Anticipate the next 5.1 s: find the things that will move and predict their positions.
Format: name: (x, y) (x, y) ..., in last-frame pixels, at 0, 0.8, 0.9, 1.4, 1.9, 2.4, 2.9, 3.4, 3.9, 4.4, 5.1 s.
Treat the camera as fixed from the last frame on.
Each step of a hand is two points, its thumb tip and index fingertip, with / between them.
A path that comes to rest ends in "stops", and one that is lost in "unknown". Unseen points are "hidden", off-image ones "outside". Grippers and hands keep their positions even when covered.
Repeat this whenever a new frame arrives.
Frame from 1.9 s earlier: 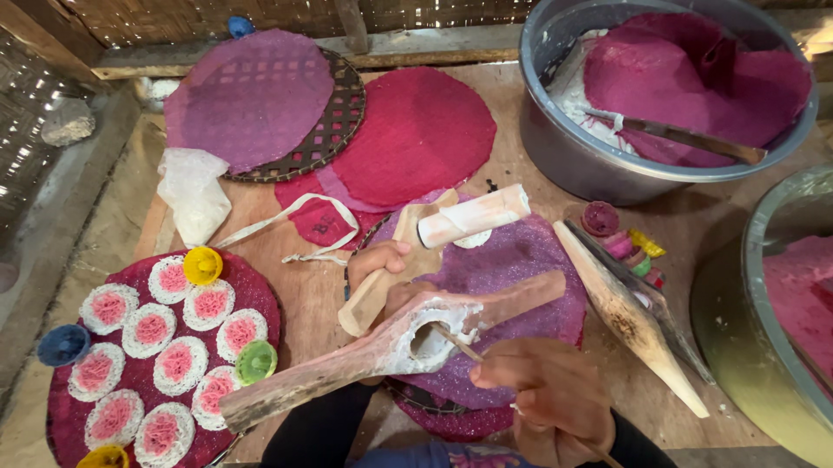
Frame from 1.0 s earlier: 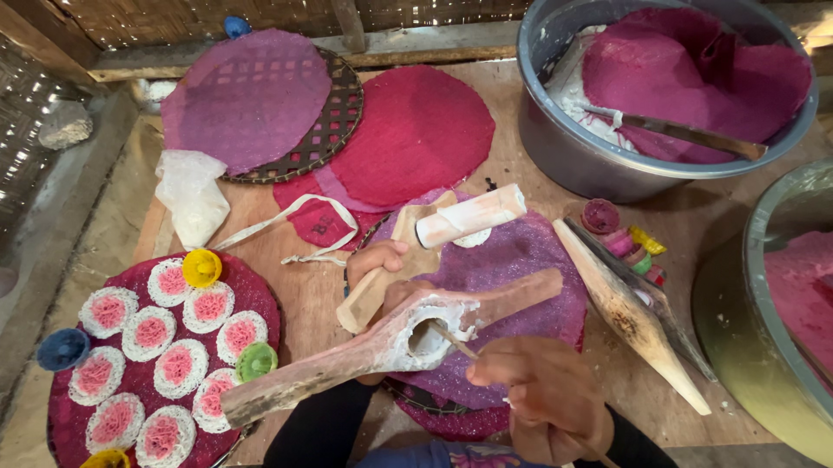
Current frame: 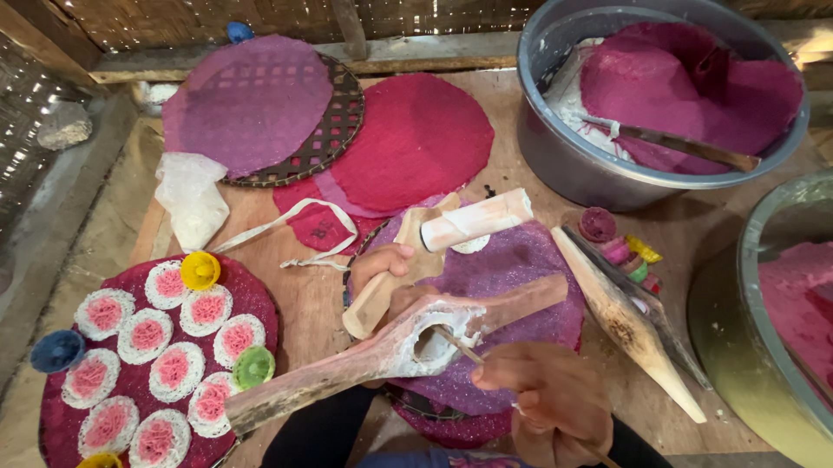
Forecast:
wooden dough press with brass barrel: (407, 347) (295, 209) (300, 209) (310, 209) (311, 206) (313, 208) (319, 207) (320, 205) (325, 207) (313, 208) (311, 209)
wooden plunger with white piston: (426, 239) (403, 205) (397, 209) (397, 224) (398, 219) (402, 222) (409, 222) (412, 221) (421, 222) (400, 225) (406, 224)
thin wooden stick: (523, 396) (580, 357) (578, 348) (527, 361) (537, 355) (548, 353) (550, 355) (552, 353) (559, 324) (567, 284) (567, 325)
left hand: (446, 330)/(442, 304) (323, 217)/(324, 211) (324, 214)/(331, 208) (330, 217)/(340, 210) (334, 214)/(345, 208) (337, 215)/(347, 212) (341, 213)/(350, 209) (343, 211)/(353, 206) (349, 213)/(357, 209) (336, 219)/(347, 214) (335, 217)/(345, 213)
right hand: (530, 416)/(528, 397) (641, 393)/(625, 366) (615, 380)/(614, 356) (551, 405)/(557, 395) (591, 407)/(602, 386) (585, 394)/(602, 376) (588, 393)/(606, 375) (593, 390)/(610, 373) (617, 350)/(626, 340) (614, 290)/(611, 285) (620, 352)/(624, 340)

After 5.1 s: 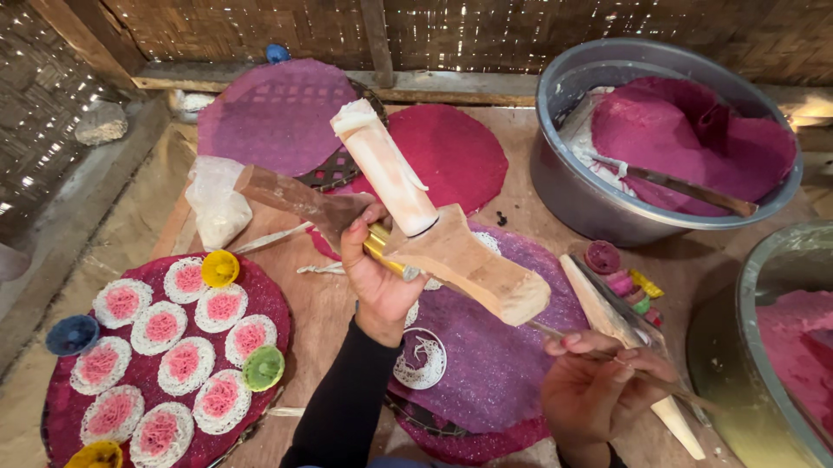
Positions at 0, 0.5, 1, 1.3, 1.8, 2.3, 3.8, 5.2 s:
thin wooden stick: (573, 342) (565, 344) (519, 368) (514, 383) (535, 368) (579, 313) (584, 341) (580, 342)
right hand: (624, 370)/(627, 360) (619, 373)/(629, 361) (584, 421)/(563, 394) (543, 432)/(554, 420) (599, 410)/(586, 395) (620, 319)/(618, 320) (616, 350)/(623, 345) (621, 366)/(630, 358)

